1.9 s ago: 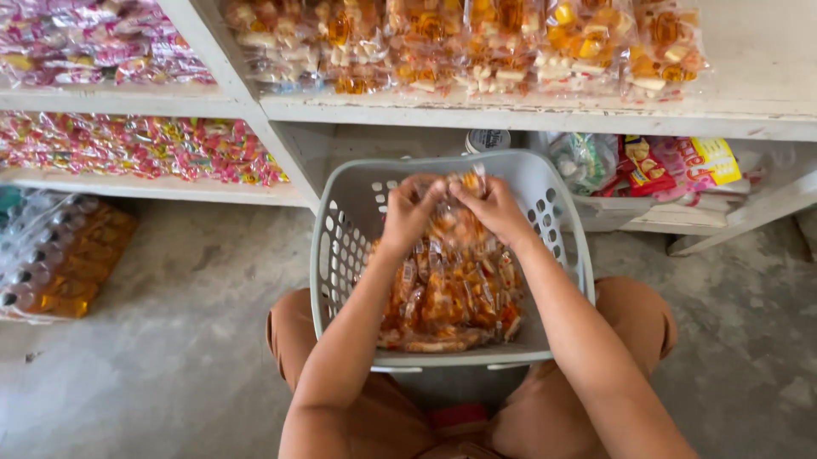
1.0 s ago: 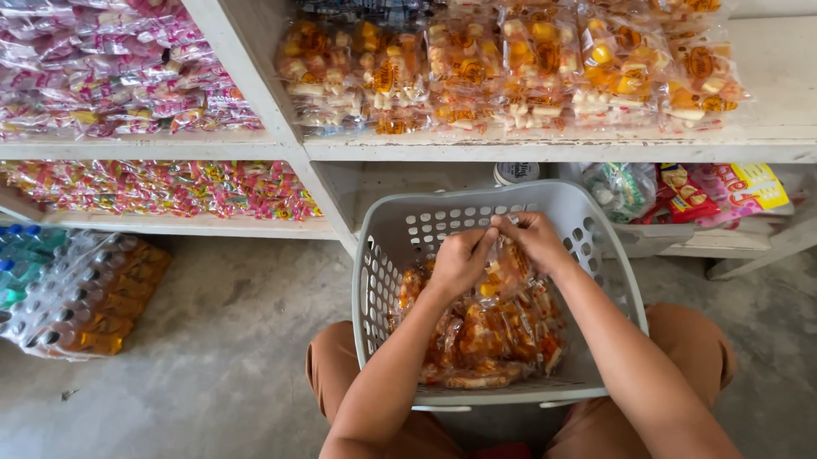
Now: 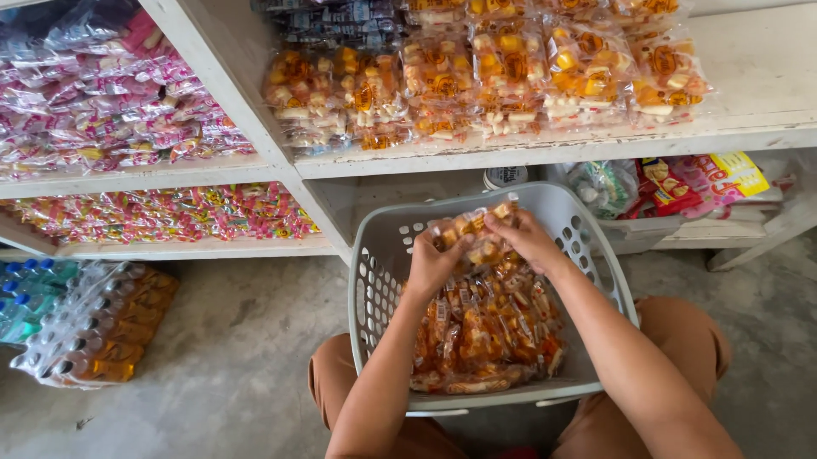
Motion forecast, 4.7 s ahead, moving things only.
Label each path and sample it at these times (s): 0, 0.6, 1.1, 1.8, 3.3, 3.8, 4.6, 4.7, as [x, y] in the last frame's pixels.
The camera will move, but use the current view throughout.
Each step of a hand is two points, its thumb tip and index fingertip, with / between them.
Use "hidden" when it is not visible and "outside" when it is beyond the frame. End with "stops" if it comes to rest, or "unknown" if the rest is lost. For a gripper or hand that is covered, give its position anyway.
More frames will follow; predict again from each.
clear packet of orange snacks: [476, 235] [483, 240] [467, 255] [472, 267] [478, 223] [481, 210] [299, 70] [304, 73]
left hand: [479, 240]/[463, 235] [467, 228]/[469, 232] [463, 234]/[457, 236] [467, 245]/[461, 243] [467, 232]/[462, 229] [488, 219]/[479, 219] [287, 49]/[278, 28] [279, 60]/[281, 54]
right hand: [481, 213]/[488, 228] [499, 196]/[497, 214] [474, 228]/[472, 235] [476, 224]/[473, 225] [468, 239]/[475, 229] [475, 235]/[497, 225] [478, 248]/[474, 219] [477, 249]/[474, 221]

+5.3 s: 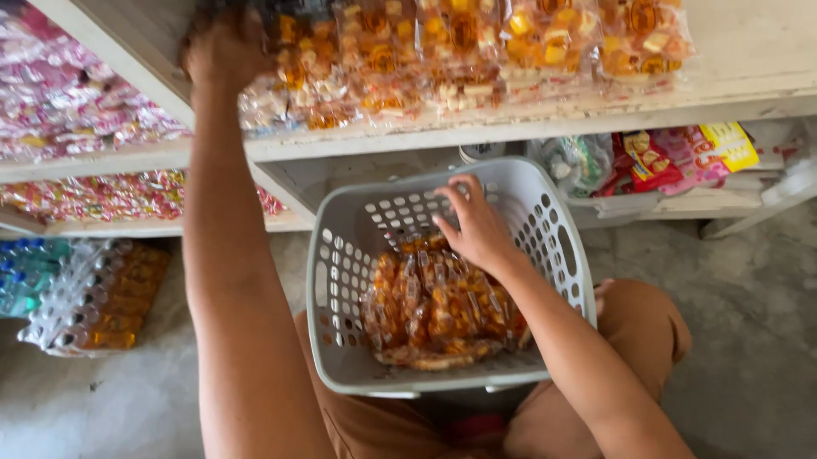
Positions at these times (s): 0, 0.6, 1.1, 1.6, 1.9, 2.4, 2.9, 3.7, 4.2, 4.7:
clear packet of orange snacks: [255, 48] hidden hidden [210, 63] stops
clear packet of orange snacks: hidden hidden hidden [437, 241] [446, 230] [446, 220] [454, 235] [473, 232] [483, 240] [454, 229]
left hand: [245, 21]/[233, 25] [444, 252]/[430, 251] [403, 293]/[407, 285] [448, 221]/[432, 188] [430, 218]/[423, 206] [427, 206]/[425, 202] [463, 220]/[439, 200] [460, 221]/[461, 218] [452, 209]/[482, 231] [446, 214]/[439, 217]
right hand: [440, 219]/[437, 191] [447, 216]/[445, 195] [449, 216]/[449, 196] [431, 201]/[436, 195] [439, 195]/[450, 182] [448, 197]/[453, 192] [444, 218]/[443, 204] [478, 177]/[478, 193] [540, 184]/[518, 229] [444, 205]/[450, 193]

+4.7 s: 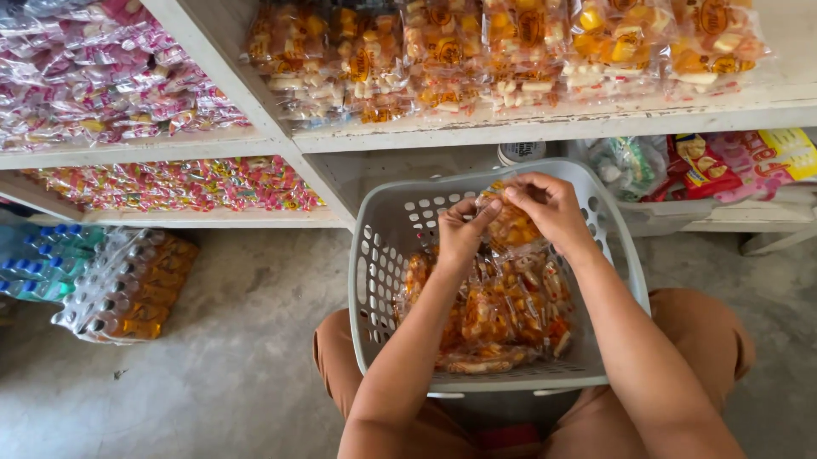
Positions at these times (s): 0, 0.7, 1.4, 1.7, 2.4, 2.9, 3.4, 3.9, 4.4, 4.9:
clear packet of orange snacks: [511, 219] [520, 224] [504, 230] [527, 201] [516, 232] [491, 233] [504, 216] [376, 75] [380, 28] [385, 54]
left hand: [503, 204]/[494, 207] [509, 216]/[505, 214] [472, 191]/[477, 197] [506, 205]/[507, 216] [504, 215]/[477, 191] [480, 198]/[470, 191] [494, 216]/[451, 165] [316, 83]/[337, 66] [399, 20]/[377, 7] [379, 31]/[364, 78]
right hand: [502, 194]/[507, 183] [522, 180]/[518, 194] [525, 182]/[520, 217] [560, 161]/[544, 204] [537, 163]/[556, 152] [498, 188]/[495, 202] [536, 173]/[523, 181] [520, 180]/[516, 166] [516, 183]/[516, 168] [514, 189]/[516, 178]

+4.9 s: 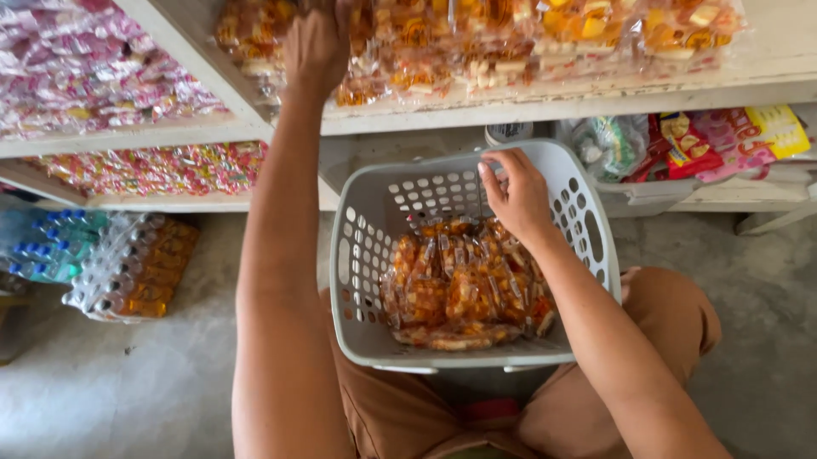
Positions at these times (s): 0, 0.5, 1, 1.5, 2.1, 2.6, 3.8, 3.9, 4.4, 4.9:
clear packet of orange snacks: [351, 23] [343, 20] [334, 18] stops
clear packet of orange snacks: hidden hidden [478, 204] [476, 212] [464, 225] [504, 201] [470, 224] [474, 218] [463, 204] [447, 213]
left hand: outside/[332, 49] [475, 302]/[463, 265] [479, 202]/[471, 160] [466, 198]/[457, 186] [455, 184]/[451, 185] [474, 188]/[465, 202] [463, 184]/[456, 182] [465, 194]/[458, 180] [453, 178]/[445, 177] [436, 173]/[424, 176]
right hand: [480, 165]/[483, 154] [478, 164]/[480, 156] [476, 167]/[481, 162] [470, 173]/[471, 177] [461, 190]/[470, 195] [526, 145]/[521, 161] [467, 167]/[474, 197] [470, 164]/[477, 190] [470, 166]/[467, 177] [458, 183]/[456, 179]

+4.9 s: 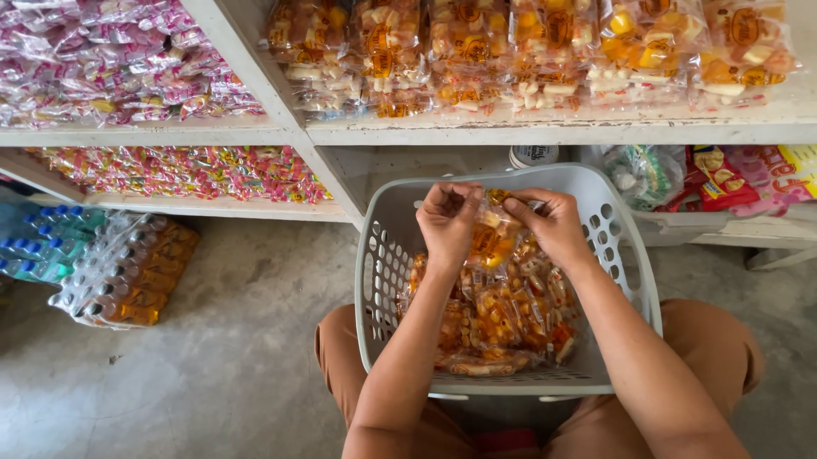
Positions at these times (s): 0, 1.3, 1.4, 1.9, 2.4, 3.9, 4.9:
clear packet of orange snacks: [492, 233] [552, 170] [557, 171] [503, 200] [487, 203] [473, 3] [463, 14]
left hand: [481, 193]/[470, 195] [501, 207]/[504, 210] [514, 214]/[515, 209] [442, 183]/[463, 207] [471, 193]/[477, 192] [468, 26]/outside [479, 280]/[474, 278]
right hand: [504, 203]/[502, 198] [584, 168]/[584, 164] [591, 164]/[593, 161] [593, 161]/[563, 178] [515, 190]/[504, 198] [497, 214]/[509, 212] [521, 211]/[522, 202]

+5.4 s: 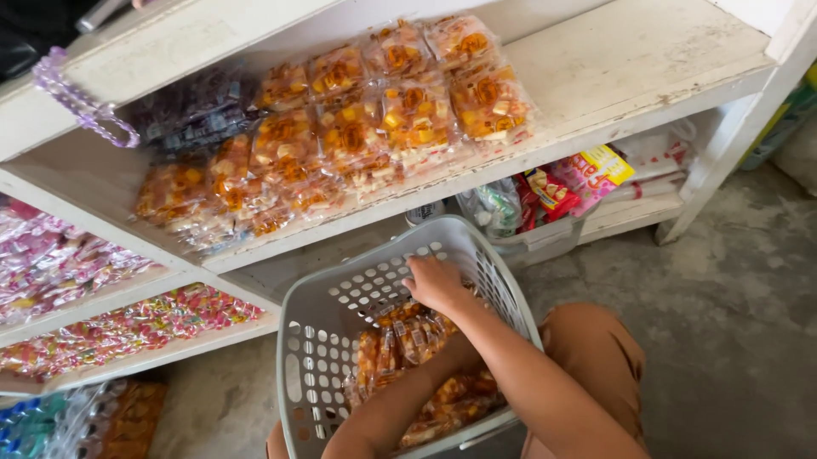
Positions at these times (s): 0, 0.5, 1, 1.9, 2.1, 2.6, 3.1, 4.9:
clear packet of orange snacks: hidden hidden [404, 316] [376, 302] [370, 294] [384, 303] [373, 320] [373, 309]
left hand: [490, 355]/[487, 329] [460, 343]/[459, 343] [384, 288]/[388, 292] [354, 275]/[351, 280] [336, 266]/[346, 273] [375, 294]/[365, 272] [375, 283]/[366, 287] [361, 279]/[360, 278]
right hand: [406, 281]/[410, 268] [389, 268]/[404, 257] [369, 282]/[373, 281] [384, 265]/[387, 267] [366, 264]/[375, 265] [381, 268]/[384, 268] [369, 296]/[368, 288] unknown

